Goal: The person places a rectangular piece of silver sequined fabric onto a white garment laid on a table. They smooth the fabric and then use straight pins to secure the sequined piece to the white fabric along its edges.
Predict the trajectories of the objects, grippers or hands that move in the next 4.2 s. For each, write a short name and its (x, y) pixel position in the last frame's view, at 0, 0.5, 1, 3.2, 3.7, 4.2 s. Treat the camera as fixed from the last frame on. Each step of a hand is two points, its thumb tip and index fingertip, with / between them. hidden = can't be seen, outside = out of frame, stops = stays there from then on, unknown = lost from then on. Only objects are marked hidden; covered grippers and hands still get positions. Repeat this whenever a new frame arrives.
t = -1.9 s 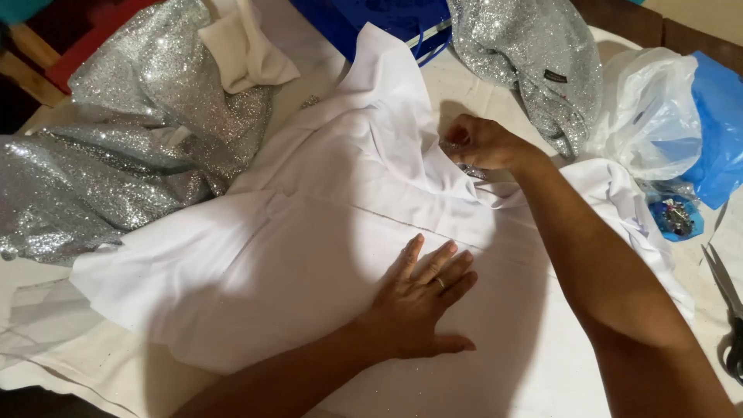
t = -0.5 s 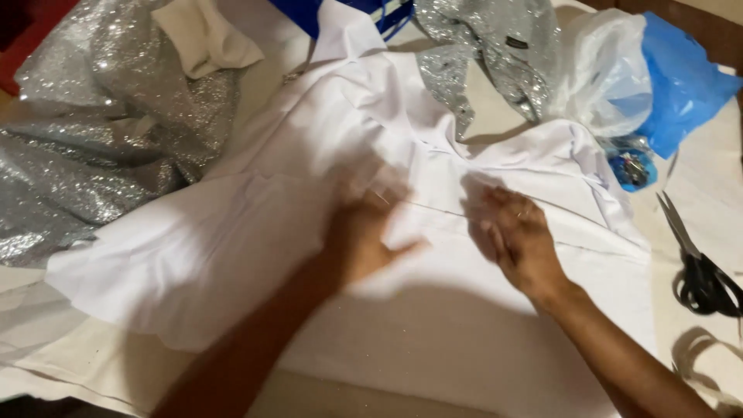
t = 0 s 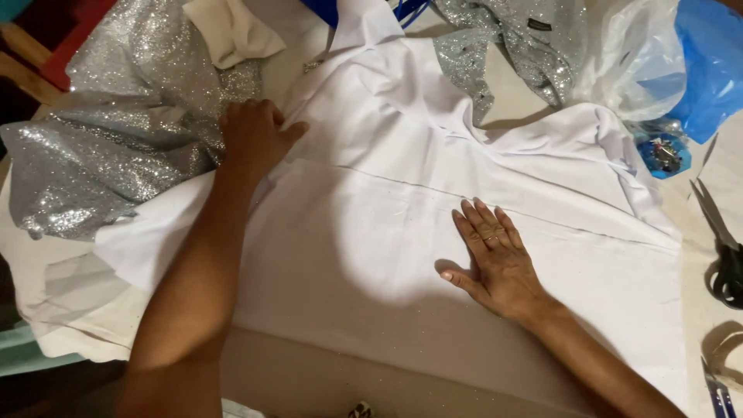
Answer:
large white garment fabric: (389, 209) (392, 207) (429, 213) (494, 314) stops
left hand: (309, 132)/(278, 125) (300, 124)/(285, 118) (323, 151)/(308, 112) unknown
right hand: (443, 277)/(456, 216) (440, 279)/(451, 218) (468, 279)/(487, 206) (623, 291)/(656, 252) (621, 290)/(658, 252) (629, 274)/outside

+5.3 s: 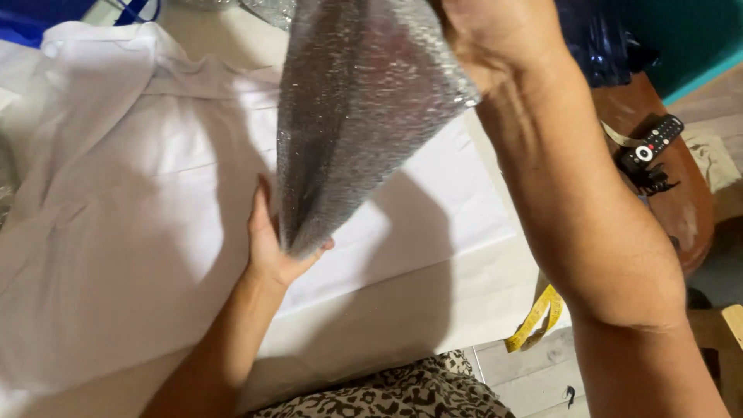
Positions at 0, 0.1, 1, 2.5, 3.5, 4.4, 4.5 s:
rectangular silver sequined fabric piece: (358, 110) (383, 119) (384, 184) (377, 209) stops
left hand: (260, 173)/(319, 183) (242, 182)/(301, 178) (297, 212)/(267, 172) (313, 253)/(312, 242) (305, 253)/(303, 244) (305, 242)/(304, 234) (305, 243)/(304, 234)
right hand: (395, 25)/(393, 43) (436, 36)/(431, 51) (482, 139)/(491, 139) (495, 205)/(499, 191) (485, 213)/(511, 208) (451, 124)/(446, 120) (452, 124)/(447, 122)

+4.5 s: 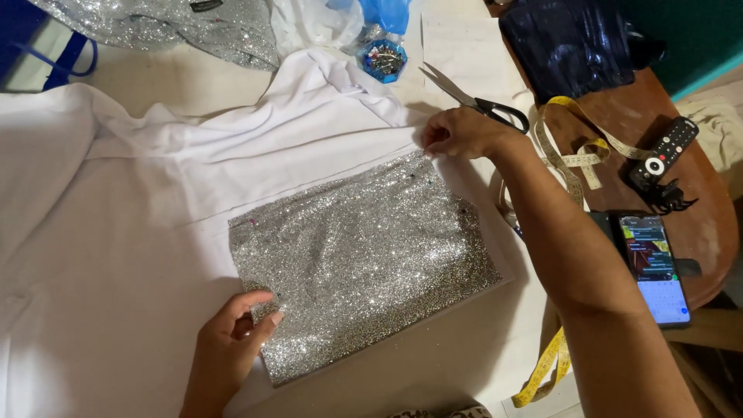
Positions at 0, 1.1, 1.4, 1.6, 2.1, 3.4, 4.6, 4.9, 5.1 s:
rectangular silver sequined fabric piece: (362, 262) (345, 270) (360, 268) (368, 271) stops
large white garment fabric: (176, 230) (176, 230) (176, 230) (176, 230) (176, 230) (156, 263) (171, 270) (174, 266) (168, 264)
left hand: (276, 317)/(277, 301) (241, 240)/(213, 219) (289, 263)/(292, 237) (318, 310)/(341, 317) (285, 254)/(283, 253) (259, 237)/(267, 229) (179, 244)/(184, 225) (160, 248)/(161, 232) (130, 259)/(131, 248)
right hand: (434, 153)/(428, 150) (389, 218)/(394, 188) (381, 227)/(393, 191) (385, 225)/(399, 192) (406, 193)/(404, 185) (350, 203)/(348, 194) (380, 169)/(382, 160) (391, 158)/(395, 148) (398, 144)/(404, 136)

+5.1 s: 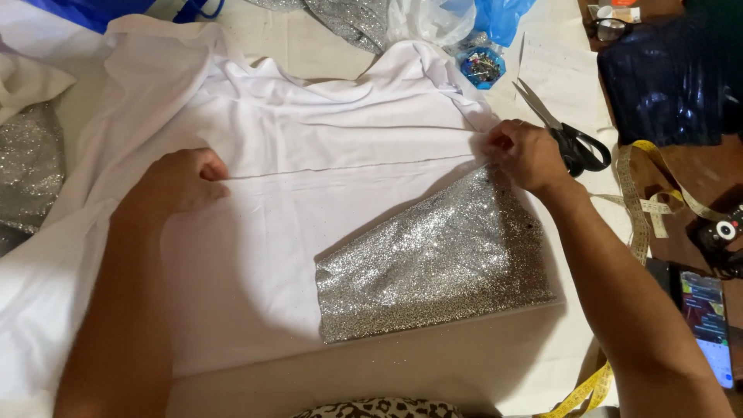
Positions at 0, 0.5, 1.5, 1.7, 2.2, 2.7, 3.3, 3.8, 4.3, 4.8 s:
rectangular silver sequined fabric piece: (437, 257) (438, 252) (419, 248) (419, 249) (422, 250) (422, 246) (422, 246) (422, 246) (426, 246) (430, 245)
left hand: (225, 192)/(224, 182) (380, 298)/(384, 287) (334, 186)/(320, 175) (331, 199)/(313, 175) (325, 197)/(316, 175) (437, 253)/(425, 209) (452, 280)/(427, 213) (429, 339)/(413, 261) (453, 323)/(444, 327) (451, 312)/(454, 317)
right hand: (484, 147)/(490, 142) (484, 227)/(483, 200) (448, 246)/(455, 204) (431, 248)/(442, 196) (400, 260)/(411, 194) (438, 236)/(454, 182) (456, 250)/(474, 189) (436, 308)/(453, 238) (468, 347)/(472, 341) (463, 335)/(470, 331)

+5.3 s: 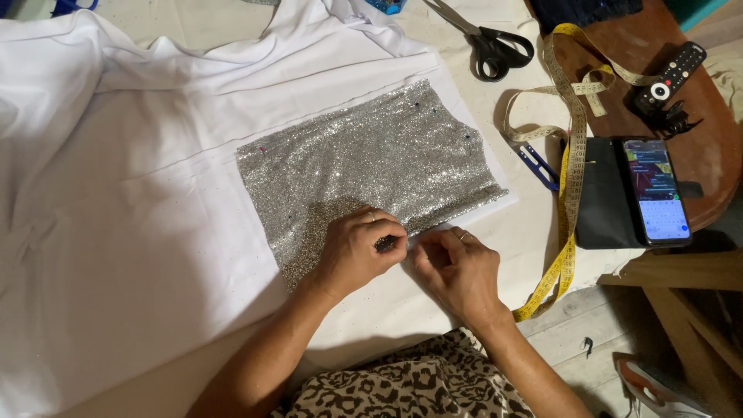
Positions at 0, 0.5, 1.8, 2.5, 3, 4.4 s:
left hand: (400, 235)/(403, 237) (401, 234)/(402, 238) (409, 239)/(405, 241) (378, 253)/(331, 201) (381, 263)/(330, 205) (370, 157)/(359, 145)
right hand: (415, 248)/(423, 245) (420, 247)/(425, 248) (550, 326)/(564, 332) (397, 224)/(428, 178) (400, 228)/(427, 177) (420, 275)/(416, 253)

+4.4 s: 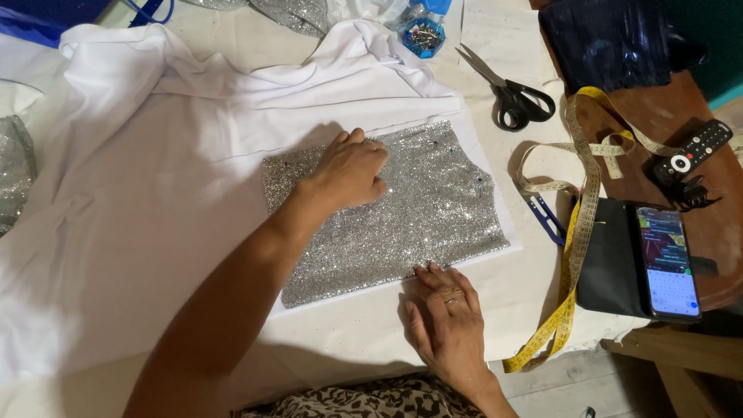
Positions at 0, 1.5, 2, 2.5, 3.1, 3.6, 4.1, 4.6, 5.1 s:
left hand: (384, 185)/(376, 172) (408, 141)/(381, 160) (403, 141)/(379, 159) stops

